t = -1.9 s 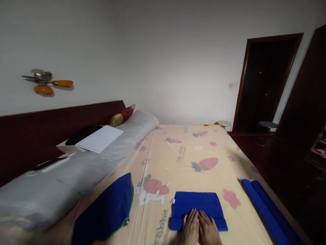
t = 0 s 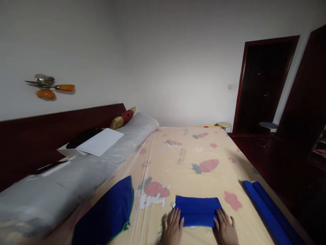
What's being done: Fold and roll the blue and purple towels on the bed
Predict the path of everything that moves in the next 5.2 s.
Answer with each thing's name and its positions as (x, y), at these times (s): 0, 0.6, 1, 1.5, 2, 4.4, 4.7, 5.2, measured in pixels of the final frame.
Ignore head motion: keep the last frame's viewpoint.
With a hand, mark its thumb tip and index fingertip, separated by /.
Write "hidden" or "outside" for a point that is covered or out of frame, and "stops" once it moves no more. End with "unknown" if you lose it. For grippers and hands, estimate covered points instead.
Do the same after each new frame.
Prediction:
left hand: (182, 220)/(182, 209) (183, 218)/(183, 207) (192, 222)/(195, 212) (193, 218)/(193, 208) (194, 221)/(195, 211) (180, 224)/(183, 211) (180, 220)/(183, 211) (184, 213)/(183, 205)
right hand: (213, 221)/(214, 211) (214, 220)/(212, 213) (204, 223)/(202, 212) (205, 219)/(203, 210) (202, 222)/(201, 211) (216, 222)/(211, 211) (215, 222)/(210, 213) (213, 217)/(211, 212)

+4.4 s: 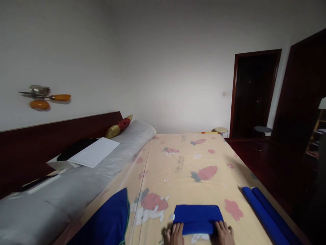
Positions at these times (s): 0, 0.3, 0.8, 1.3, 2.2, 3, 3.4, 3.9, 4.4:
blue towel with white tag: (198, 219) (198, 227) (198, 226) (198, 225) (199, 229) (199, 228) (198, 228) (202, 227) (208, 240)
left hand: (180, 240)/(183, 225) (180, 236)/(184, 225) (184, 227)/(183, 218) (177, 242)/(183, 222) (195, 237)/(197, 218) (183, 238)/(182, 218) (173, 234)/(181, 220) unknown
right hand: (218, 235)/(213, 223) (217, 235)/(211, 226) (215, 230)/(213, 224) (219, 238)/(214, 226) (204, 237)/(200, 220) (216, 238)/(215, 219) (219, 236)/(214, 223) (209, 215)/(204, 201) (208, 231)/(201, 218)

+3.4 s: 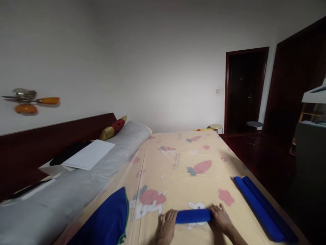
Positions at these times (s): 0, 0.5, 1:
blue towel with white tag: (193, 216) (195, 211) (201, 224)
right hand: (212, 220)/(208, 210) (201, 201)/(196, 190) (199, 213)/(192, 204)

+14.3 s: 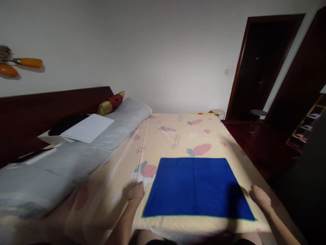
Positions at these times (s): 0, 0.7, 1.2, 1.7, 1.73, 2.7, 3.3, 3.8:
right hand: (246, 191)/(244, 191) (196, 196)/(194, 186) (196, 196)/(194, 186) (230, 202)/(233, 191) (231, 202)/(234, 192) (224, 187)/(227, 177) (210, 166)/(211, 160) (215, 164)/(218, 159)

